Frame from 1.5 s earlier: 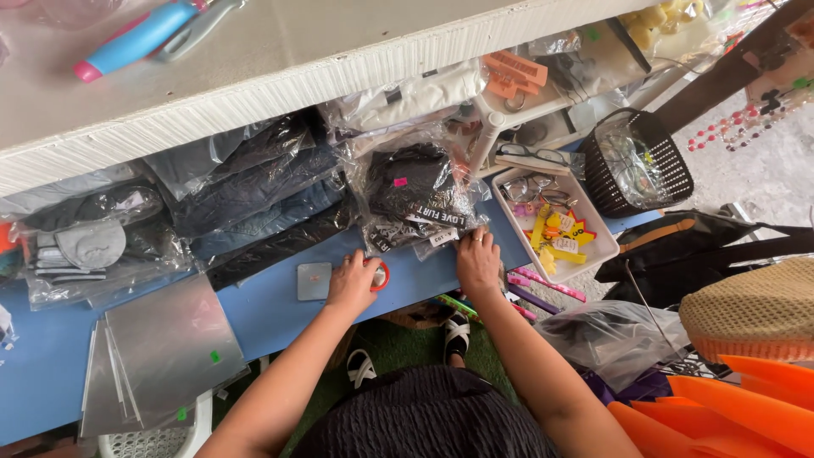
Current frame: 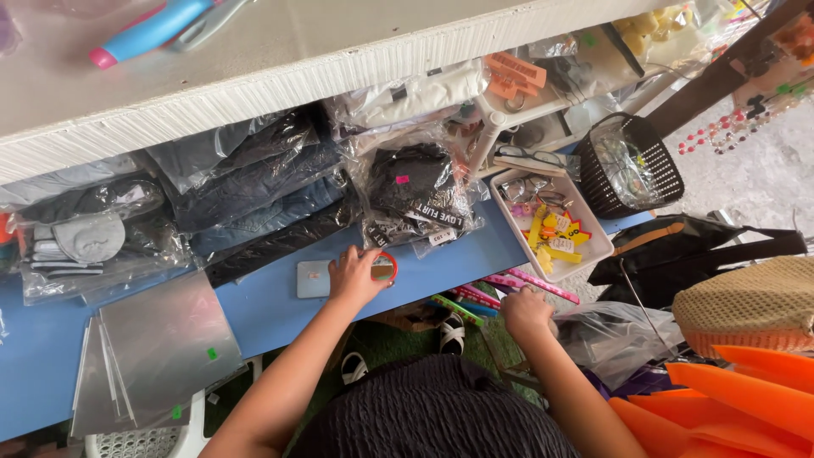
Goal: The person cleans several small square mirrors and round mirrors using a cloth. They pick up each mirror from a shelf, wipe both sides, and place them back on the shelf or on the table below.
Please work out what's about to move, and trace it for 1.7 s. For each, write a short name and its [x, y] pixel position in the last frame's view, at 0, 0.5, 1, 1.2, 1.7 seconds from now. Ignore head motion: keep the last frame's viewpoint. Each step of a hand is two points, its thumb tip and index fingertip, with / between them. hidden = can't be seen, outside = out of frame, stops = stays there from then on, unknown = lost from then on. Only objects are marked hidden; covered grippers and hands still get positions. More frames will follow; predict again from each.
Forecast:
beige cloth: hidden [423, 248] [455, 280] [482, 285] [503, 283]
left hand: [389, 288]/[377, 250] [393, 243]/[380, 235] [386, 276]/[373, 264] [441, 245]/[441, 232] outside
right hand: [506, 308]/[513, 306] [423, 234]/[432, 236] [474, 261]/[476, 260] [500, 282]/[505, 282] [527, 259]/[518, 257]

